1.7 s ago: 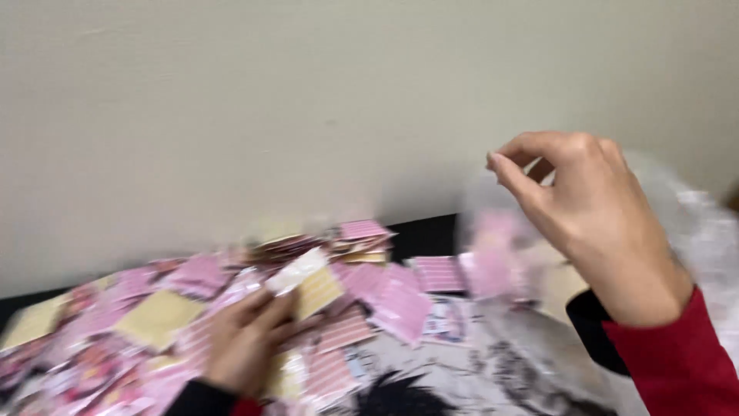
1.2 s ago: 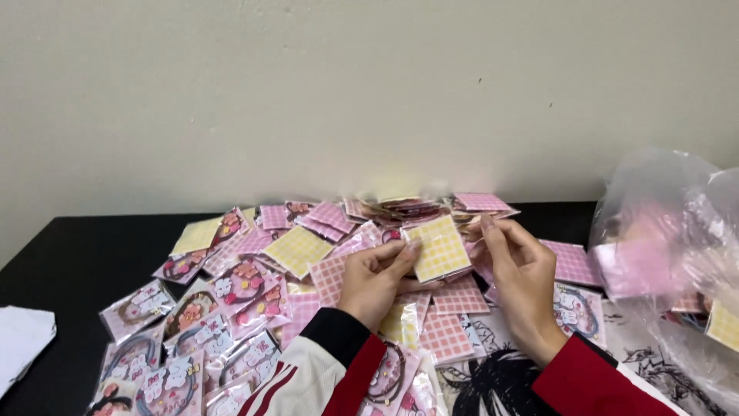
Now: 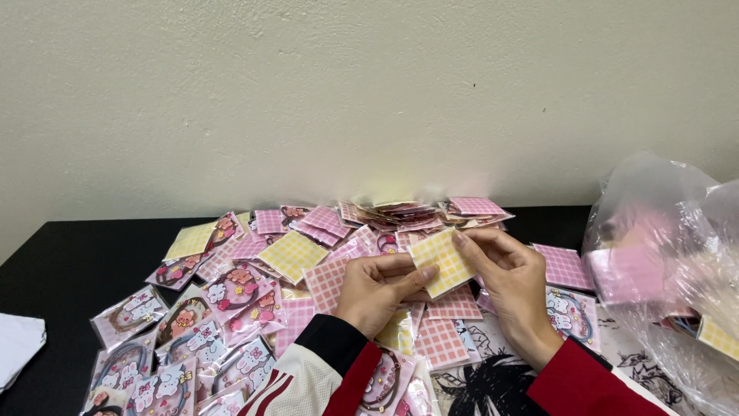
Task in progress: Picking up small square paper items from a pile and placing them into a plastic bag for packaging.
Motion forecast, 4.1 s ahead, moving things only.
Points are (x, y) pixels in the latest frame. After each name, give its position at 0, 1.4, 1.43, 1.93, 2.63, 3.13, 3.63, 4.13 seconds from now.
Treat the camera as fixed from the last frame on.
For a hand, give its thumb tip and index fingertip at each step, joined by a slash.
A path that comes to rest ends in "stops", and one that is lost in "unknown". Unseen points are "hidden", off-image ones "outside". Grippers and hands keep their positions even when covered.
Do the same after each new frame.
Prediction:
yellow checkered packet: (441, 262) (438, 260) (437, 261) (424, 270) (536, 215) outside outside hidden
left hand: (435, 274)/(435, 264) (428, 258)/(433, 263) (428, 258)/(433, 261) (420, 253)/(427, 260) (405, 226)/(422, 223) unknown
right hand: (463, 247)/(458, 236) (459, 245)/(450, 239) (458, 246)/(450, 239) (448, 254)/(439, 247) (569, 188)/(546, 191) outside outside (429, 261)/(430, 215)

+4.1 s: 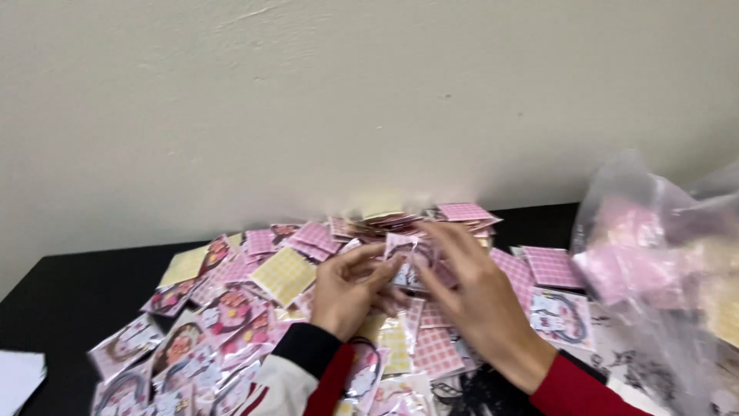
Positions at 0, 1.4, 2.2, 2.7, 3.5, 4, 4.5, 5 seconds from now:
salmon-pink checkered packet: (404, 260) (405, 257) (414, 272) (423, 271) (428, 266) stops
left hand: (402, 263)/(394, 249) (409, 272)/(415, 271) (424, 284)/(425, 301) (420, 286)/(427, 296) (416, 281)/(424, 291) (409, 268)/(415, 278) (409, 264)/(414, 279) (412, 269)/(415, 272)
right hand: (417, 270)/(416, 224) (425, 280)/(424, 239) (432, 270)/(430, 263) (442, 268)/(440, 261) (460, 253)/(455, 241) (467, 241)/(450, 236) (450, 242)/(437, 244) (436, 258)/(431, 253)

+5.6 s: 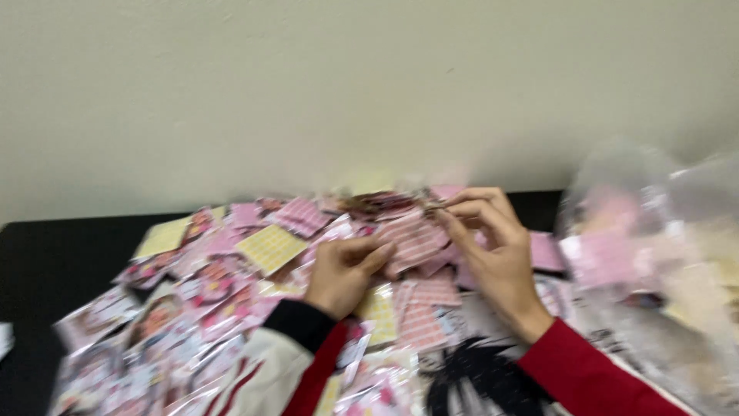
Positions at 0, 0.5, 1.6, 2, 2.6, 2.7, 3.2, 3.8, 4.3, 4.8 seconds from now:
salmon-pink checkered packet: (412, 240) (386, 230) (399, 234) (401, 235) (410, 241) (409, 241) stops
brown hair tie: (434, 209) (735, 222) (679, 330) stops
left hand: (394, 246)/(398, 248) (394, 259)/(373, 222) (393, 246)/(395, 244) (389, 241)/(396, 242) (398, 246)/(401, 238) (398, 246)/(401, 239) (397, 249)/(402, 242) (402, 250)/(403, 245) (402, 252)/(404, 247) (396, 248)/(405, 252)
right hand: (442, 217)/(440, 219) outside/(717, 212) (427, 230)/(421, 219) (447, 224)/(433, 229) (435, 217)/(428, 222) (433, 218)/(429, 219) (433, 225)/(434, 217) (432, 229)/(434, 221) (431, 230)/(433, 220) (436, 238)/(428, 224)

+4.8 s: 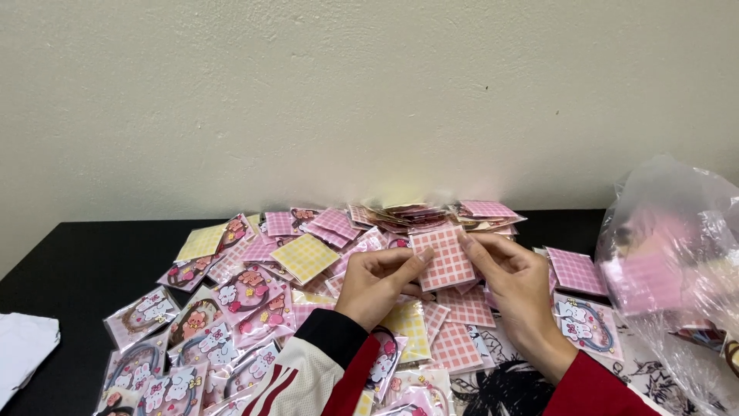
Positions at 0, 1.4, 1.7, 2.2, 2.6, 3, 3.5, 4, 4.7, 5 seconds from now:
salmon-pink checkered packet: (443, 257) (432, 263) (429, 266) (507, 223) outside outside outside outside outside hidden
salmon-pink checkered packet with cartoon front: (587, 326) (587, 326) (587, 326) (587, 326) (587, 326) (587, 326) (587, 326) (567, 312) (427, 256) (428, 250)
left hand: (429, 256)/(437, 261) (414, 234)/(421, 240) (432, 253)/(425, 245) (418, 241)/(435, 250) (430, 258)/(441, 271) (412, 248)/(423, 261) (417, 248)/(429, 265) (423, 241)/(436, 263) (433, 249)/(437, 236) (424, 242)/(427, 239)
right hand: (470, 248)/(462, 234) (450, 243)/(445, 243) (451, 250)/(444, 249) (538, 205)/(525, 192) outside outside (660, 267)/(649, 270) (590, 329)/(581, 321) (439, 237)/(424, 219) (431, 243)/(438, 219)

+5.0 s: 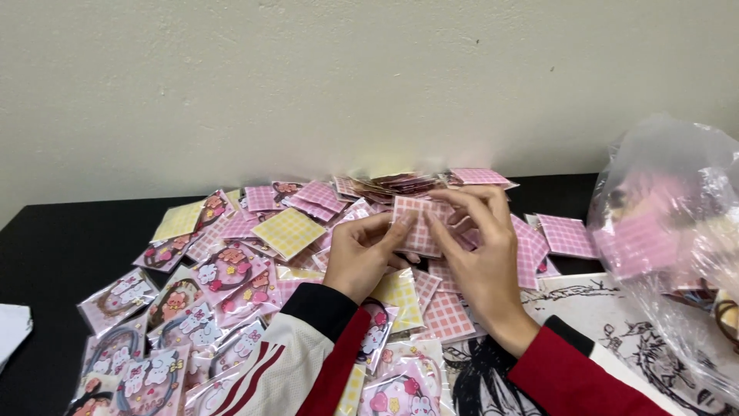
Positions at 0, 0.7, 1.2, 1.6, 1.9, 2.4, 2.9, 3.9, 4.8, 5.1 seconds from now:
left hand: (416, 218)/(419, 214) (419, 220)/(416, 209) (422, 230)/(421, 223) (419, 229)/(426, 227) (419, 232)/(427, 233) (420, 237)/(420, 224) (420, 235)/(422, 226) (414, 222)/(415, 238) (414, 224)/(412, 215) (414, 224)/(414, 216)
right hand: (424, 218)/(431, 193) (420, 228)/(421, 205) (431, 232)/(426, 213) (431, 236)/(435, 209) (438, 232)/(442, 208) (452, 216)/(448, 205) (466, 209)/(463, 196) (467, 191)/(458, 181) (460, 201)/(458, 191) (448, 199)/(437, 223)

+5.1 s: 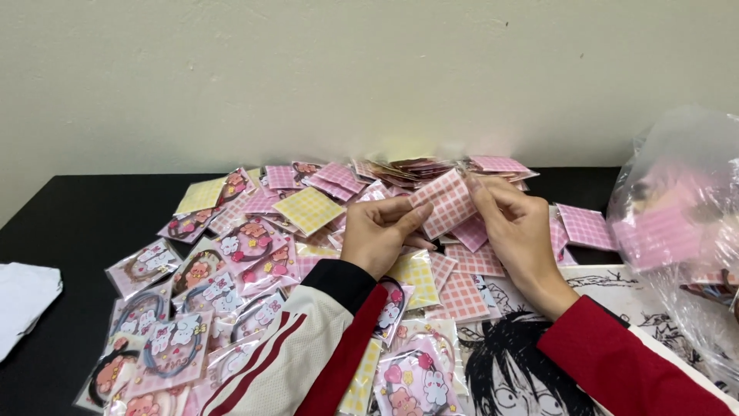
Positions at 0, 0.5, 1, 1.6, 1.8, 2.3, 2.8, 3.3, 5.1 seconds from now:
salmon-pink checkered packet with cartoon front: (443, 203) (447, 200) (419, 203) (416, 207) (417, 200) (425, 199) (439, 208) (438, 207) (486, 174)
blue hair tie: hidden (475, 183) outside outside outside (704, 293) stops
left hand: (429, 207)/(430, 200) (428, 206)/(429, 200) (427, 226)/(411, 186) (415, 210)/(402, 219) (404, 207)/(411, 201) (412, 203)/(425, 196) (424, 213)/(435, 201) (432, 218)/(438, 219) (406, 200)/(421, 202)
right hand: (466, 180)/(455, 205) (487, 196)/(484, 193) outside outside outside (478, 194)/(465, 189) (470, 196)/(458, 190) (464, 205)/(460, 190) (516, 161)/(505, 159)

